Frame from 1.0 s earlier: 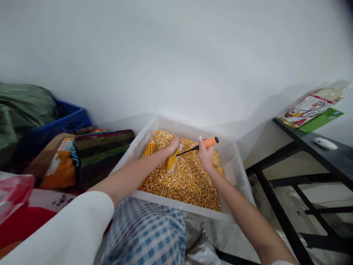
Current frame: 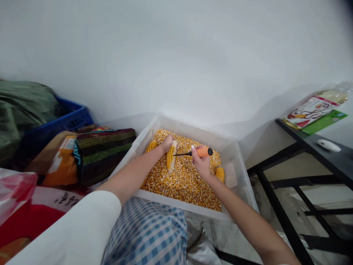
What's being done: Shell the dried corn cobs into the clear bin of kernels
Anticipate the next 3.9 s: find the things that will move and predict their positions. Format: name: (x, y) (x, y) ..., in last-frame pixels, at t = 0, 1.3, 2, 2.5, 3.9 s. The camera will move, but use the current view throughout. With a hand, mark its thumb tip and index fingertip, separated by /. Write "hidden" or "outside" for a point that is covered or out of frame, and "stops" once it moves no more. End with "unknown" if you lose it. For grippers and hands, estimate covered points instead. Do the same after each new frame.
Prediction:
orange-handled screwdriver: (194, 153) (201, 150) (195, 153) (193, 156) (183, 175)
left hand: (173, 136)/(177, 138) (180, 138)/(182, 141) (173, 135)/(179, 138) stops
right hand: (192, 149)/(195, 153) (202, 142)/(204, 149) (193, 148)/(196, 153) (190, 153)/(193, 157) (176, 176)/(180, 175)

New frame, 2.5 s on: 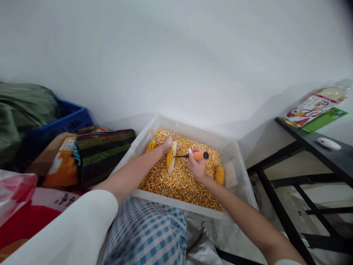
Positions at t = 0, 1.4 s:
orange-handled screwdriver: (192, 156) (183, 175)
right hand: (189, 153)/(192, 157) (175, 176)/(180, 175)

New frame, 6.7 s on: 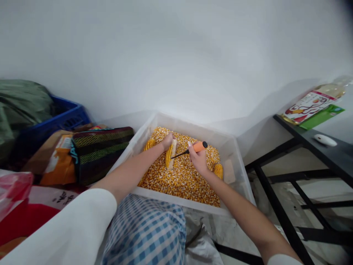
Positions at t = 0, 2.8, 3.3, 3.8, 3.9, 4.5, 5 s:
partly shelled yellow corn cob: (171, 154) (175, 131) stops
orange-handled screwdriver: (191, 150) (209, 169) stops
right hand: (189, 145)/(193, 151) (176, 138)/(175, 133) (182, 138)/(177, 139) (182, 139)/(175, 144) (186, 137)/(178, 148) (182, 139)/(177, 146) (181, 137)/(178, 142)

